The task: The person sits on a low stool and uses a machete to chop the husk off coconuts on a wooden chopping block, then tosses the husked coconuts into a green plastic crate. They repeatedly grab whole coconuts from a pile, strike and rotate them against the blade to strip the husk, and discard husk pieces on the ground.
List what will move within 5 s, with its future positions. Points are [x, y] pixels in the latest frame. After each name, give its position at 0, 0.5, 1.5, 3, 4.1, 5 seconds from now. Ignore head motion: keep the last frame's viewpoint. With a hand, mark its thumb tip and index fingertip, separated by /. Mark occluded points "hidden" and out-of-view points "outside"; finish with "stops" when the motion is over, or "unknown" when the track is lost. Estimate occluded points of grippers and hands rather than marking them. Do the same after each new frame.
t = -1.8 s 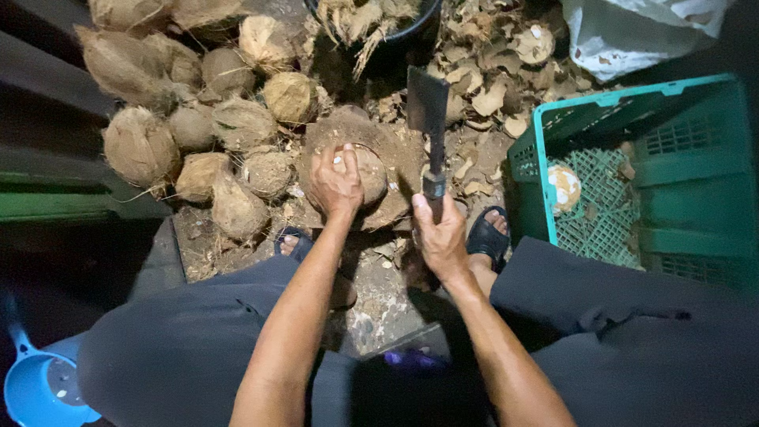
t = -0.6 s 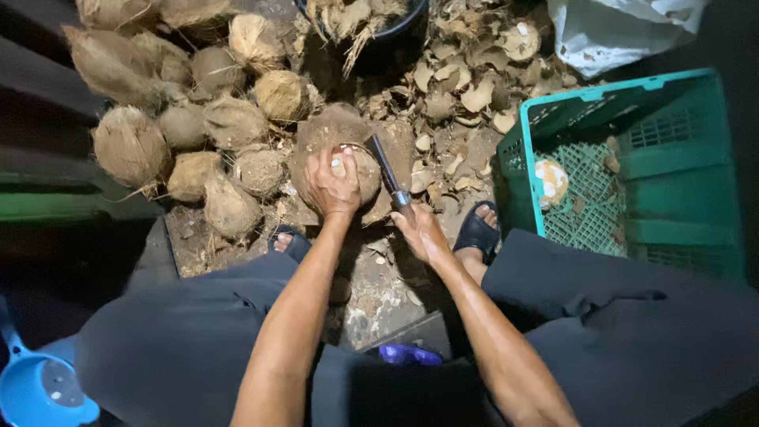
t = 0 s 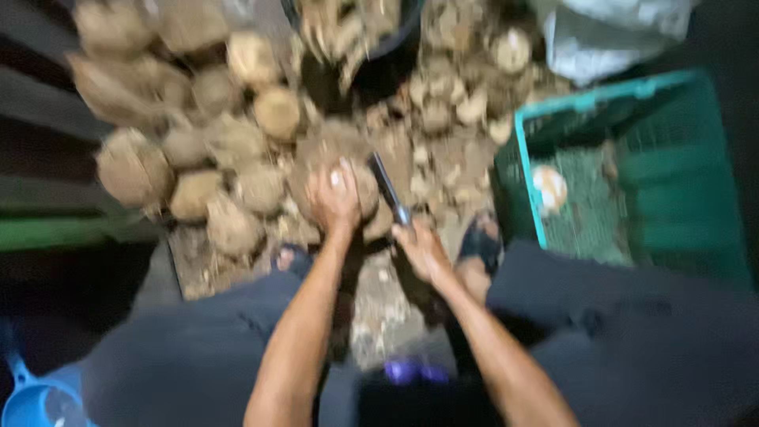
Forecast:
machete with wooden handle: [397, 206] [394, 186] [393, 201] [391, 181] [387, 192] [387, 184]
round brown coconut: [346, 192] [330, 180] [338, 180] [330, 176] [333, 174] [334, 180]
left hand: [345, 157]/[336, 154] [316, 154]/[299, 148] [333, 142]/[328, 141] [345, 155]/[321, 139] [337, 155]/[321, 139] [331, 163]/[319, 148]
right hand: [391, 220]/[395, 211] [392, 213]/[398, 222] [389, 212]/[396, 216] [387, 209]/[394, 220] [407, 203]/[397, 200] [387, 213]/[391, 220]

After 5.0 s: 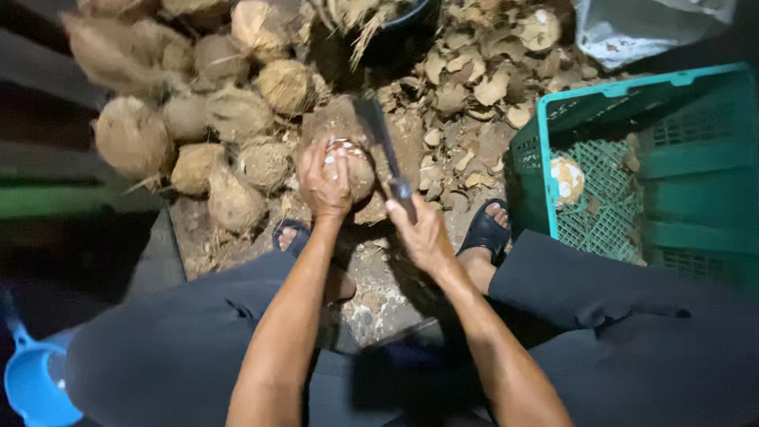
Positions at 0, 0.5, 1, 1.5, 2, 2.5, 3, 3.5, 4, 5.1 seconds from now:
machete with wooden handle: [396, 178] [397, 183] [408, 179] [399, 194] [404, 180] [405, 183] [402, 183] [399, 188] [395, 186] [406, 170]
round brown coconut: [342, 171] [348, 168] [358, 172] [345, 169] [345, 168] [345, 170] [343, 167] [345, 169] [344, 168] [331, 167]
left hand: [339, 152]/[327, 136] [365, 159]/[339, 138] [355, 149]/[341, 141] [335, 138]/[311, 141] [333, 136]/[312, 140] [336, 141]/[315, 141] [337, 139]/[314, 139] [343, 137]/[319, 136] [344, 145]/[319, 140] [338, 146]/[301, 138]
right hand: [395, 208]/[398, 214] [396, 208]/[405, 214] [403, 198]/[411, 192] [393, 214]/[403, 213] [402, 205]/[408, 212] [402, 208]/[408, 211] [396, 214]/[403, 219] [395, 207]/[406, 217] [393, 208]/[403, 217] [401, 193]/[408, 211]

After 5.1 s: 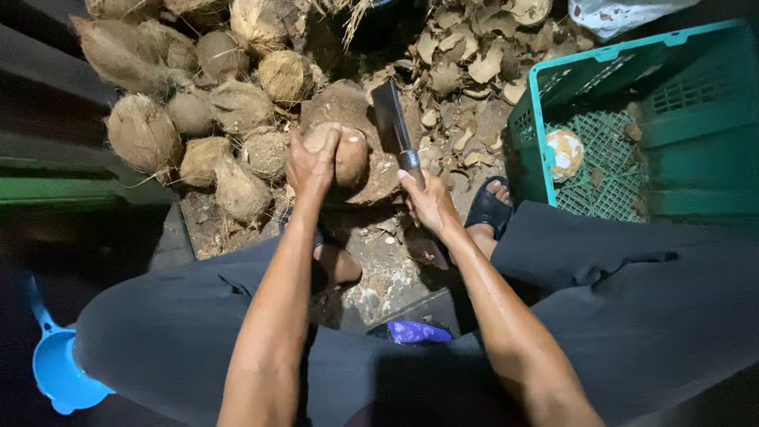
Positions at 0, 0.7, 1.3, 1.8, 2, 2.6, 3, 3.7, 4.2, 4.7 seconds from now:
machete with wooden handle: [406, 152] [390, 156] [381, 168] [386, 178] [393, 157] [394, 162] [396, 168] [401, 158] [371, 197] [419, 156]
round brown coconut: [333, 154] [325, 158] [329, 157] [329, 161] [329, 158] [311, 152] [343, 119] [617, 110] [641, 113] [641, 113]
left hand: [338, 132]/[303, 128] [322, 133]/[306, 129] [321, 125]/[305, 129] [321, 131]/[302, 134] [328, 132]/[305, 136] [288, 129]/[291, 128] [309, 102]/[326, 91] [386, 54]/[377, 44] [279, 169]/[249, 130] [288, 174]/[259, 123]
right hand: [401, 175]/[410, 193] [387, 182]/[396, 188] [376, 188]/[383, 192] [385, 194]/[396, 198] [389, 183]/[396, 185] [389, 181]/[397, 200] [388, 182]/[390, 196] [395, 175]/[398, 190] [381, 217]/[392, 225] [419, 182]/[426, 193]

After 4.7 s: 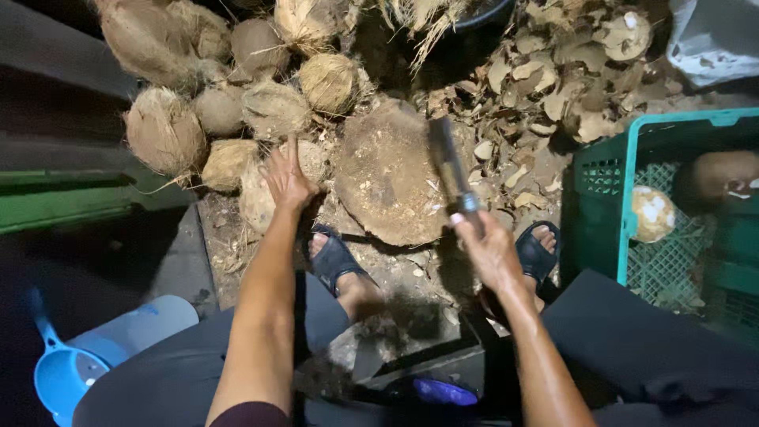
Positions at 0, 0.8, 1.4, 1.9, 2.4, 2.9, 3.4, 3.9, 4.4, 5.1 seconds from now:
machete with wooden handle: [463, 192] [483, 174] [453, 183] [485, 181] [467, 204] [449, 209] [431, 199] [497, 169] [516, 168] [430, 214]
round pale fibrous coconut: [306, 164] [325, 148] [388, 169] [391, 174] [392, 175] [393, 178] [384, 181] [391, 180] [389, 178] [378, 180]
left hand: [311, 180]/[288, 124] [338, 135]/[320, 107] [370, 137]/[351, 142] [378, 128]/[362, 132] [374, 140]/[362, 140] [376, 152]/[364, 149] [395, 165]/[353, 145] [377, 144]/[362, 136] [376, 154]/[362, 145] [349, 157]/[348, 151]
right hand: [460, 222]/[464, 233] [470, 202]/[468, 217] [450, 209]/[454, 219] [465, 218]/[465, 224] [465, 220]/[461, 212] [436, 226]/[441, 244] [428, 225]/[438, 236] [478, 220]/[471, 221] [476, 226]/[467, 233] [417, 232]/[427, 252]

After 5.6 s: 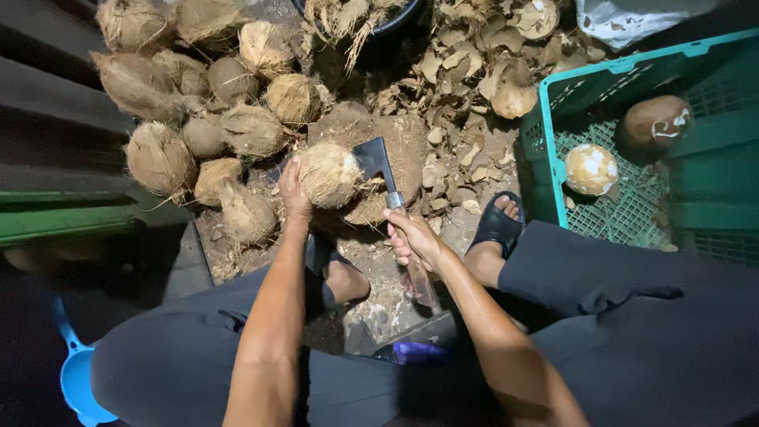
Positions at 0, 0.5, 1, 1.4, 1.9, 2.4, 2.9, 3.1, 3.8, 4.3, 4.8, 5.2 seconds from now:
machete with wooden handle: [393, 193] [436, 155] [431, 144] [446, 147] [448, 150] [417, 196] [446, 141] [433, 142] [429, 162] [448, 147] [426, 181] [409, 193]
round pale fibrous coconut: [328, 174] [365, 165] [245, 182] [179, 247] [148, 258] hidden hidden hidden hidden hidden hidden hidden
pear-shaped husked coconut: [247, 213] [247, 213] [247, 213] [247, 213] [247, 213] [248, 213] [270, 134] [357, 174] [359, 171] [359, 171] [365, 178] [354, 182]
left hand: [297, 159]/[297, 143] [380, 176]/[346, 136] [257, 203]/[238, 159] [190, 269]/[161, 223] [269, 222]/[228, 214] [275, 217]/[239, 210] [287, 164]/[280, 96] [366, 186]/[351, 123] [337, 138]/[335, 139] [342, 143]/[342, 146] [343, 145]/[346, 154] [355, 153]/[333, 149]
right hand: [387, 212]/[394, 232] [420, 179]/[429, 190] [414, 169]/[421, 186] [429, 174]/[438, 186] [433, 181]/[439, 189] [419, 224]/[433, 229] [430, 173]/[444, 182] [424, 180]/[433, 176] [422, 198]/[427, 203] [425, 198]/[423, 205] [417, 196]/[431, 213] [406, 221]/[419, 226]

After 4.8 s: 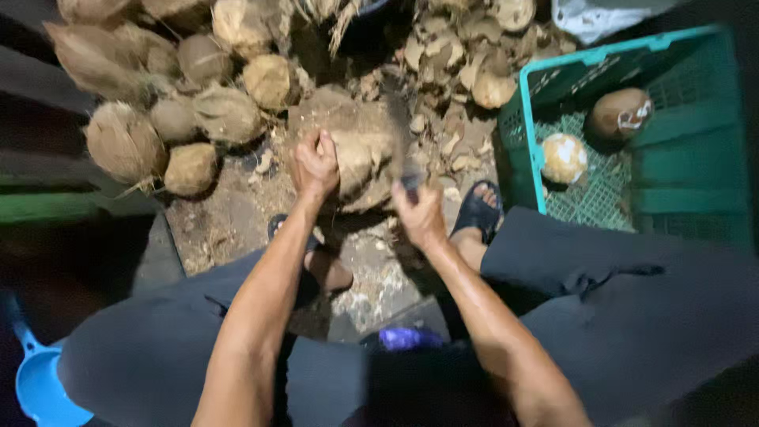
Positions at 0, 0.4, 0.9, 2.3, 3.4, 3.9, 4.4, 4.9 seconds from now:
machete with wooden handle: [408, 166] [390, 179] [436, 129] [396, 167] [356, 158] [348, 167] [351, 164] [368, 155]
pear-shaped husked coconut: [350, 160] [335, 164] [344, 147] [325, 150] [324, 176] [321, 179] [321, 180] [313, 177]
left hand: [324, 130]/[327, 140] [336, 138]/[313, 134] [314, 119]/[314, 125] [299, 118]/[304, 122] [320, 165]/[298, 129] [321, 151]/[291, 150] [327, 148]/[278, 153] [310, 148]/[279, 152]
right hand: [399, 181]/[413, 199] [388, 207]/[400, 212] [409, 177]/[416, 194] [385, 200]/[405, 211] [336, 196]/[354, 192] [338, 204]/[350, 203] [333, 194]/[345, 190] [375, 178]/[384, 148]

